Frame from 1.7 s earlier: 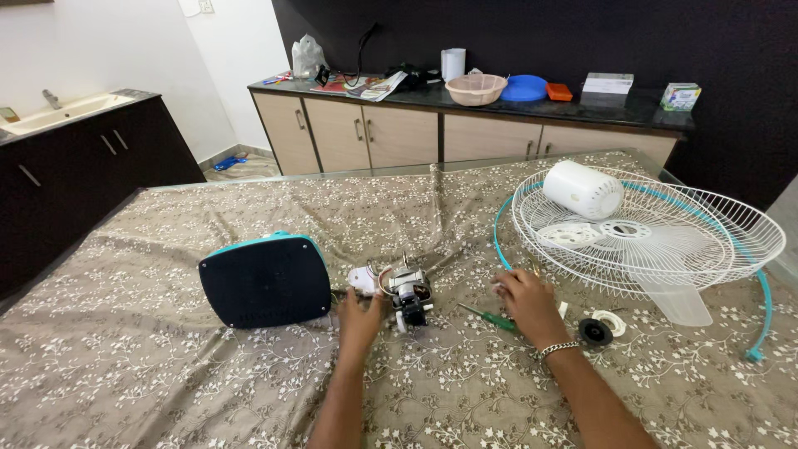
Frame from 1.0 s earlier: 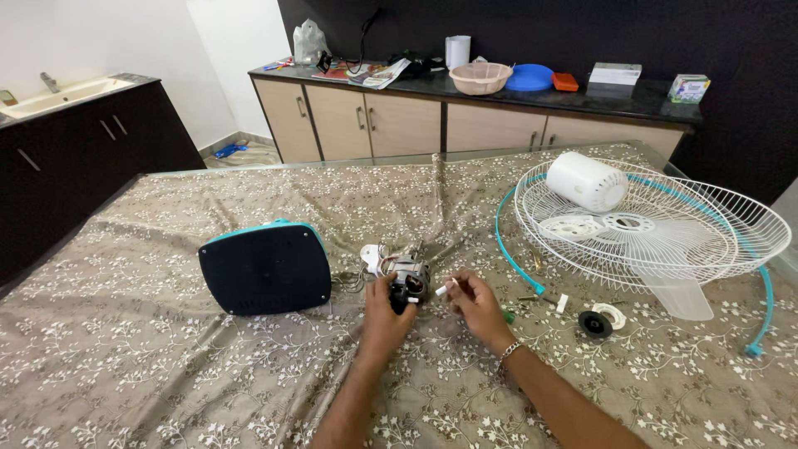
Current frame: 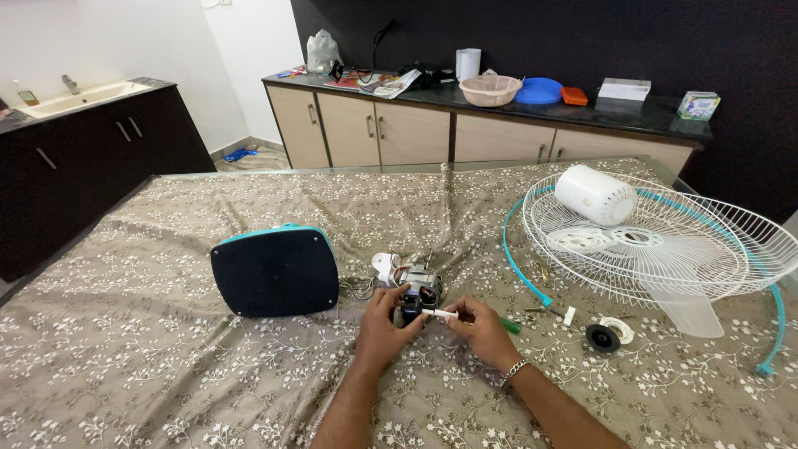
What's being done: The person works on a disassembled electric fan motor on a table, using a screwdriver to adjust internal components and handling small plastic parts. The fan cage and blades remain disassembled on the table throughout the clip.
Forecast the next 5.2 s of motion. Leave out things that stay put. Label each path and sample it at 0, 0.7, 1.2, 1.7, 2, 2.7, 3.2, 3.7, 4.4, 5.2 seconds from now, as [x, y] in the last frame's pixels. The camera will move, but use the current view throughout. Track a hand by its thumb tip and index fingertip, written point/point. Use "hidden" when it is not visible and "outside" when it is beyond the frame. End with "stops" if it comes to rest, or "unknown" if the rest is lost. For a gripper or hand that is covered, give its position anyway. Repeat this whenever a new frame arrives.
left hand: [425, 318]/[407, 283] [398, 317]/[403, 299] [399, 315]/[401, 295] [402, 316]/[396, 293] [401, 315]/[392, 293] [400, 316]/[391, 295] [400, 316]/[388, 297] [400, 319]/[386, 298] [399, 317]/[384, 299] [397, 317]/[381, 302]
right hand: [448, 320]/[449, 317] [442, 322]/[440, 302] [452, 316]/[448, 300] [452, 317]/[453, 305] [451, 316]/[452, 308] [452, 315]/[450, 306] [451, 323]/[449, 307] [451, 314]/[450, 309] [455, 320]/[445, 306] [450, 315]/[444, 304]

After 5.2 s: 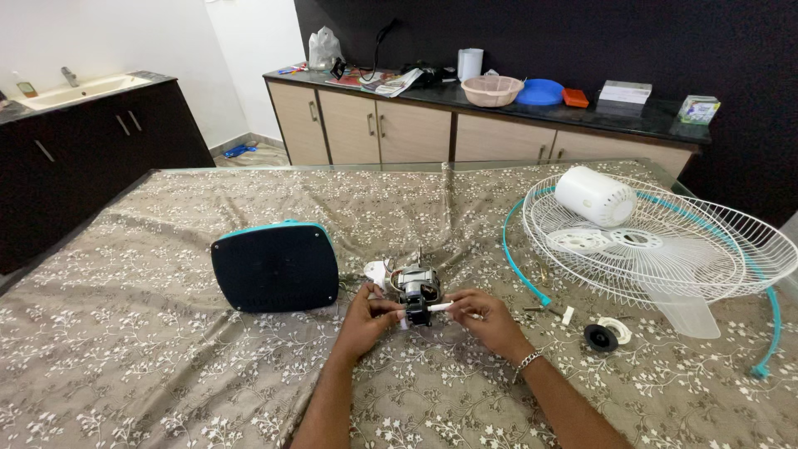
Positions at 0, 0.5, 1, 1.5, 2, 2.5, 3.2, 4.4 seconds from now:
right hand: [449, 312]/[443, 302] [448, 315]/[443, 297] [447, 314]/[441, 305] [447, 318]/[441, 296] [451, 318]/[444, 307] [450, 315]/[441, 296] [449, 316]/[442, 301] [464, 303]/[460, 290]

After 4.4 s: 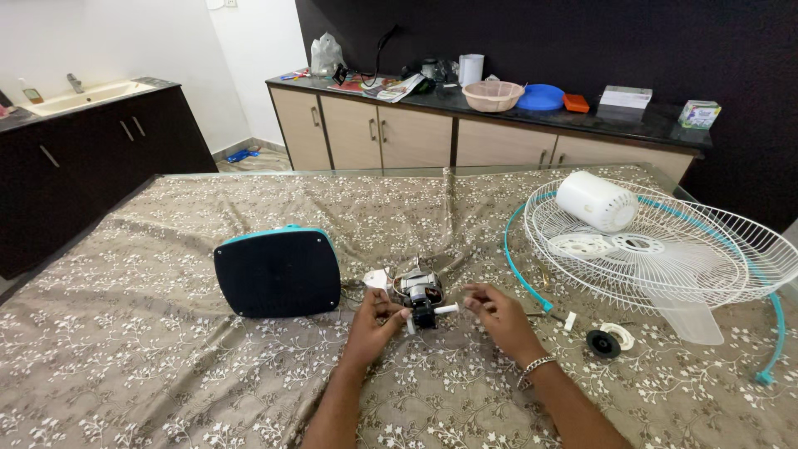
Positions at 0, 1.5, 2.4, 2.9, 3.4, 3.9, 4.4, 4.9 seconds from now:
metal fan motor with black gearbox: [421, 298] [437, 295] [432, 294] [432, 298] [433, 297] [442, 290] [450, 281] [452, 279]
white plastic oscillation knob pin: [446, 309] [470, 299] hidden hidden hidden hidden [462, 268] [465, 264]
white plastic fan neck bracket: [375, 279] [388, 289] [395, 323] [401, 331] [395, 326] [418, 313] [448, 318] [446, 319]
left hand: [405, 312]/[388, 302] [402, 311]/[376, 273] [402, 337]/[397, 321] [410, 334]/[402, 332] [412, 353]/[384, 285] [405, 303]/[391, 292] [443, 330]/[432, 309] [440, 326]/[431, 301]
right hand: [466, 307]/[463, 294] [473, 297]/[476, 291] [442, 337]/[454, 286] [444, 343]/[448, 293] [443, 341]/[449, 289] [458, 309]/[464, 279] [477, 298]/[481, 289] [466, 306]/[480, 288]

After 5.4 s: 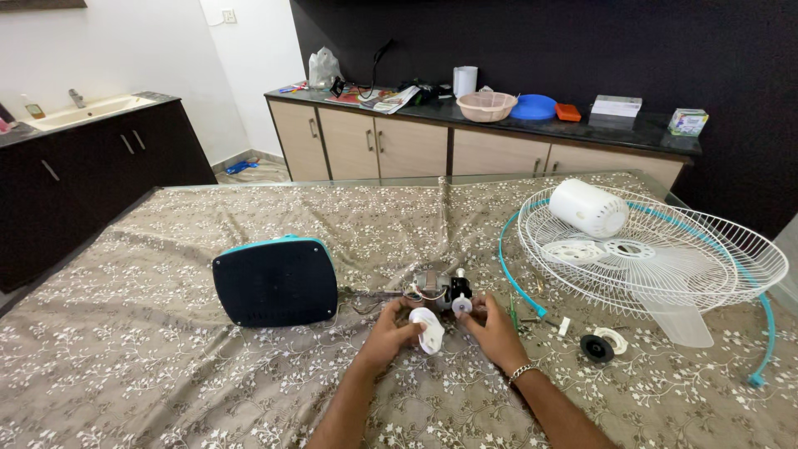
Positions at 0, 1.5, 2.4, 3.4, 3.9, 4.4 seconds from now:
white plastic oscillation knob pin: [460, 273] [480, 278] [462, 303] [460, 314] [460, 313] [478, 301]
white plastic fan neck bracket: [428, 329] [420, 319] [394, 296] [391, 300] [391, 298] [403, 297]
left hand: [424, 325]/[418, 306] [430, 286]/[423, 284] [388, 288]/[385, 288] [391, 299]/[386, 285] [391, 299]/[387, 285] [406, 307]/[400, 285]
right hand: [460, 316]/[473, 308] [451, 322]/[470, 283] [446, 327]/[461, 299] [467, 309]/[473, 314] [465, 310]/[470, 313] [483, 302]/[481, 293]

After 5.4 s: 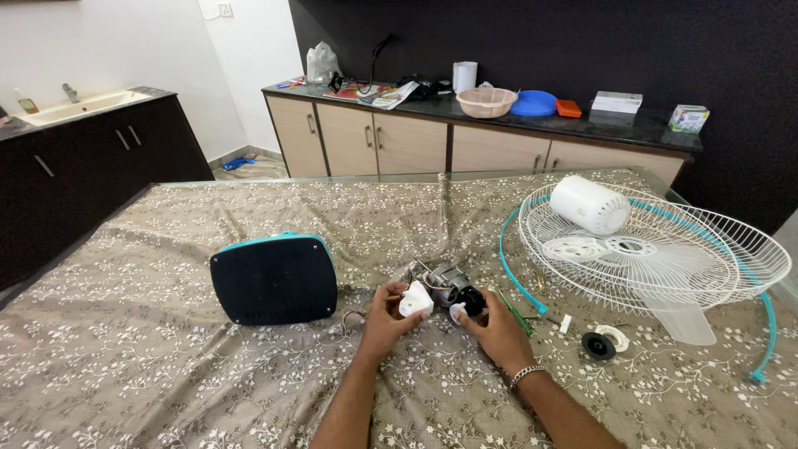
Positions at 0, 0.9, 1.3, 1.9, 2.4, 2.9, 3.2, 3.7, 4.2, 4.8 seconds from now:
white plastic fan neck bracket: [415, 301] [413, 299] [408, 301] [408, 307] [408, 314] [414, 312] [421, 297] [443, 273] [417, 311] [441, 272]
left hand: [424, 315]/[406, 287] [424, 320]/[400, 283] [418, 303]/[403, 290] [427, 312]/[405, 289] [381, 312]/[378, 298] [396, 286]/[383, 288] [400, 283]/[393, 284] [452, 312]/[445, 310] [440, 264]/[434, 267] [435, 300]/[431, 293]
right hand: [454, 313]/[476, 291] [452, 317]/[478, 292] [450, 324]/[474, 295] [449, 321]/[475, 294] [448, 322]/[474, 294] [458, 322]/[483, 298] [466, 310]/[488, 293] [476, 298]/[494, 298] [462, 322]/[488, 305] [476, 301]/[489, 303]

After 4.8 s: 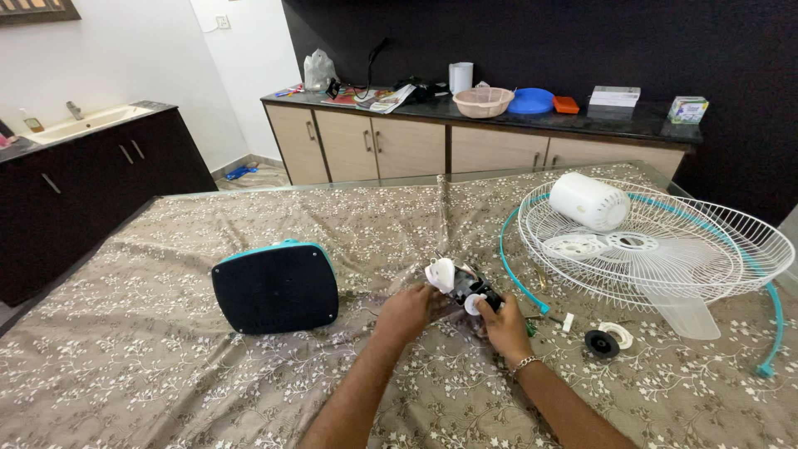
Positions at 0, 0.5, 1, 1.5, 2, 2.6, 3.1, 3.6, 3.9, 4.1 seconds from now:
metal fan motor with black gearbox: [471, 289] [464, 295] [460, 297] [468, 294] [459, 293] [465, 293] [469, 291] [455, 298] [450, 296] [448, 296]
white plastic fan neck bracket: [440, 274] [422, 299] [416, 310] [428, 285] [408, 303] [422, 294] [434, 278] [407, 304] [405, 309] [404, 313]
left hand: [435, 303]/[431, 296] [454, 326]/[448, 324] [419, 264]/[424, 262] [418, 298]/[427, 285] [449, 327]/[445, 309] [411, 277]/[417, 264] [432, 302]/[435, 292] [430, 307]/[437, 310] [428, 315]/[434, 311] [428, 324]/[427, 315]
right hand: [476, 302]/[490, 304] [462, 315]/[488, 305] [460, 320]/[485, 302] [474, 307]/[493, 303] [456, 313]/[483, 304] [469, 307]/[491, 298] [475, 299]/[495, 299] [449, 322]/[480, 304] stops

